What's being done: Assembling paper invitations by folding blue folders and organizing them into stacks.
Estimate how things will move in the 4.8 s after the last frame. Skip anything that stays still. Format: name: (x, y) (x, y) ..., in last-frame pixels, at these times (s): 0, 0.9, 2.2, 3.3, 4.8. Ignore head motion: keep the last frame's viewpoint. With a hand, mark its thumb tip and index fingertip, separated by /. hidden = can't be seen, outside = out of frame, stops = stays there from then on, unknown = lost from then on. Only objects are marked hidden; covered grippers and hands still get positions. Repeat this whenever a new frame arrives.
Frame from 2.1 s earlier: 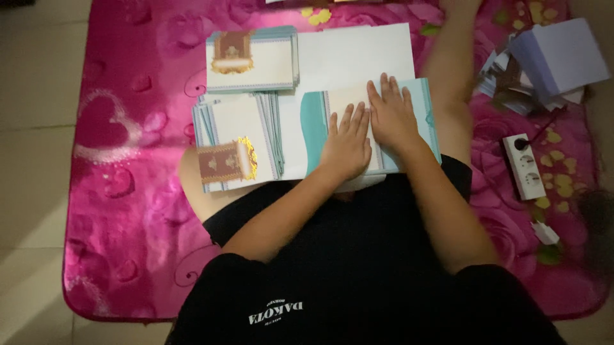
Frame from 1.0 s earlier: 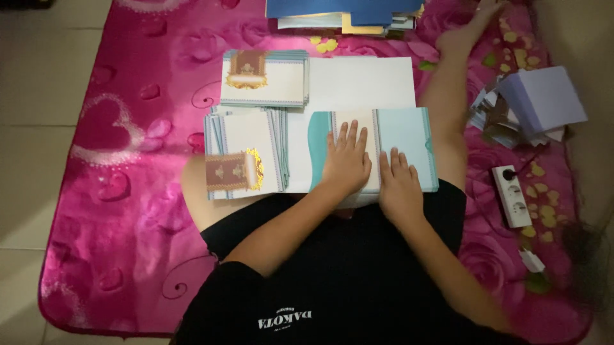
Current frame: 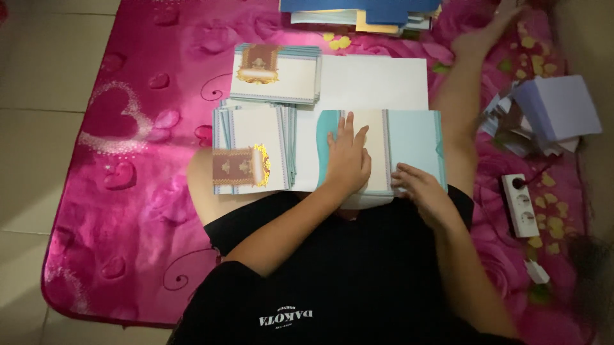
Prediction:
cream and teal invitation folder: (356, 151) (383, 129) (348, 151) stops
left hand: (363, 153)/(366, 127) (356, 136)/(359, 126) (366, 150)/(365, 124) (362, 149)/(360, 121) (361, 150)/(357, 122)
right hand: (400, 174)/(399, 166) (405, 160)/(442, 128) (377, 160)/(366, 135) (378, 156)/(371, 131) (371, 148)/(368, 124)

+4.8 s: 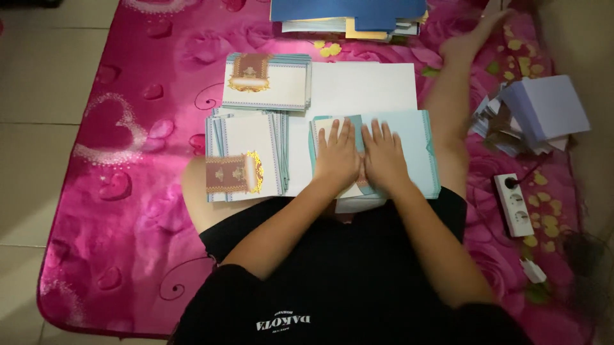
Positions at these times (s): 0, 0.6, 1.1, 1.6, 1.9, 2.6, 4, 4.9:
left hand: (358, 153)/(353, 127) (354, 153)/(351, 126) (356, 155)/(352, 129) (354, 154)/(351, 128) (354, 153)/(351, 127) (363, 135)/(364, 112) (356, 153)/(351, 126) (355, 152)/(353, 126)
right hand: (368, 152)/(364, 128) (375, 187)/(362, 160) (371, 164)/(360, 140) (369, 139)/(362, 114) (374, 177)/(369, 150) (376, 178)/(372, 152) (371, 169)/(360, 145) (370, 146)/(364, 117)

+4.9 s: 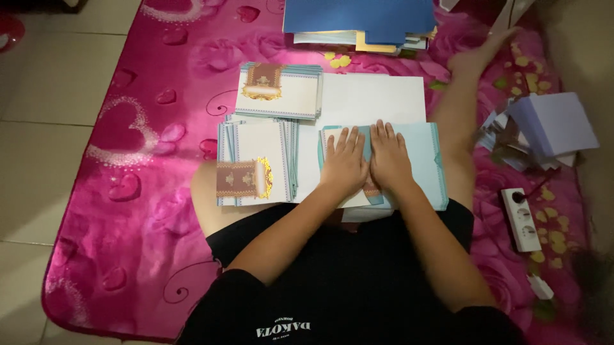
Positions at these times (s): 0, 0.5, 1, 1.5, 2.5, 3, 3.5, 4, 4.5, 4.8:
left hand: (363, 161)/(361, 135) (365, 161)/(363, 136) (365, 161)/(363, 137) (365, 164)/(363, 139) (364, 164)/(361, 139) (362, 164)/(359, 138) (363, 167)/(361, 141) (362, 165)/(359, 138) (377, 146)/(380, 125) (368, 156)/(369, 132)
right hand: (377, 155)/(373, 127) (378, 166)/(374, 141) (380, 175)/(375, 149) (381, 184)/(377, 158) (379, 182)/(376, 157) (375, 151)/(369, 127) (375, 178)/(365, 154) (383, 198)/(372, 170) (385, 173)/(382, 147) (375, 181)/(372, 157)

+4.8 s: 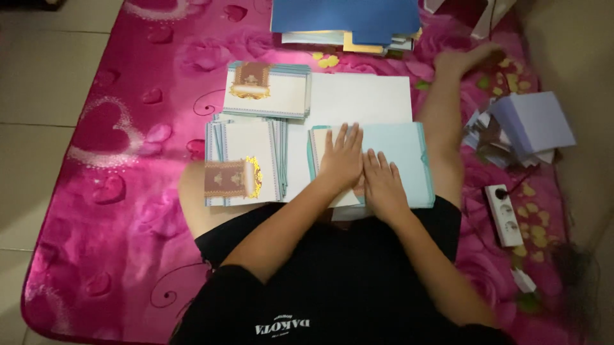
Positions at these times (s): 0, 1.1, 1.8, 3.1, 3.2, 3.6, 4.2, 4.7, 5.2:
left hand: (360, 154)/(361, 131) (351, 162)/(348, 138) (352, 162)/(350, 139) (362, 148)/(361, 128) (361, 157)/(360, 135) (356, 164)/(351, 138) (356, 165)/(352, 139) (358, 164)/(359, 141) (358, 162)/(360, 139)
right hand: (368, 179)/(364, 155) (372, 182)/(365, 157) (370, 182)/(365, 158) (371, 188)/(368, 162) (366, 176)/(364, 151) (371, 176)/(364, 153) (368, 156)/(361, 134) (365, 158)/(362, 135) (364, 175)/(362, 151)

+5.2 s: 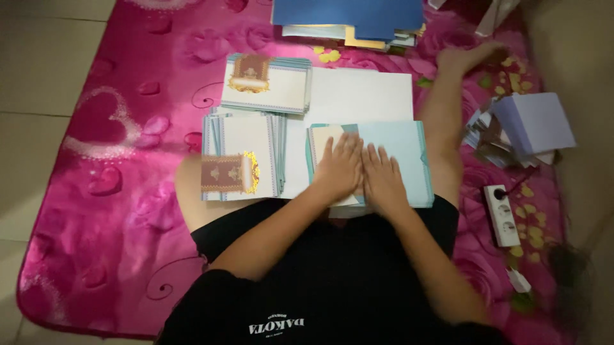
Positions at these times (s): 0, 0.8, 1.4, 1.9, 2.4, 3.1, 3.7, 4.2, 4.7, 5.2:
left hand: (359, 162)/(361, 138) (350, 170)/(351, 148) (355, 166)/(363, 151) (365, 169)/(369, 164) (356, 164)/(357, 141) (361, 163)/(361, 140) (360, 171)/(360, 147) (362, 178)/(363, 155) (367, 170)/(362, 148) (364, 161)/(363, 136)
right hand: (365, 174)/(363, 150) (372, 165)/(365, 143) (379, 182)/(383, 150) (388, 170)/(369, 160) (372, 171)/(365, 145) (367, 161)/(364, 138) (365, 159)/(366, 137) (366, 170)/(368, 148) (371, 184)/(373, 160) (373, 184)/(374, 160)

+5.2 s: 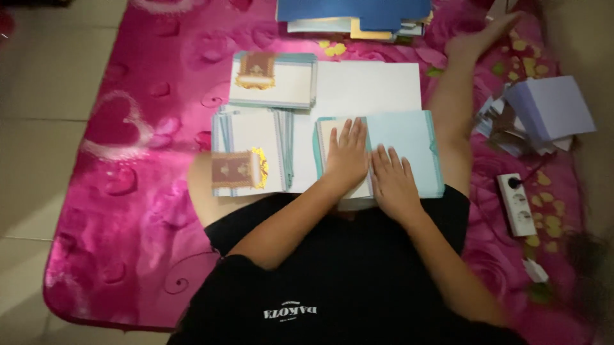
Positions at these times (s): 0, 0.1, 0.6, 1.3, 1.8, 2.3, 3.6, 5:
left hand: (365, 153)/(365, 128) (364, 162)/(364, 139) (365, 145)/(363, 123) (359, 160)/(358, 133) (357, 159)/(355, 133) (355, 158)/(354, 133) (368, 145)/(368, 125) (360, 165)/(360, 141)
right hand: (373, 176)/(375, 152) (368, 162)/(371, 140) (371, 179)/(372, 155) (368, 166)/(365, 143) (368, 182)/(366, 159) (365, 165)/(362, 142) (375, 168)/(374, 146) (369, 178)/(364, 154)

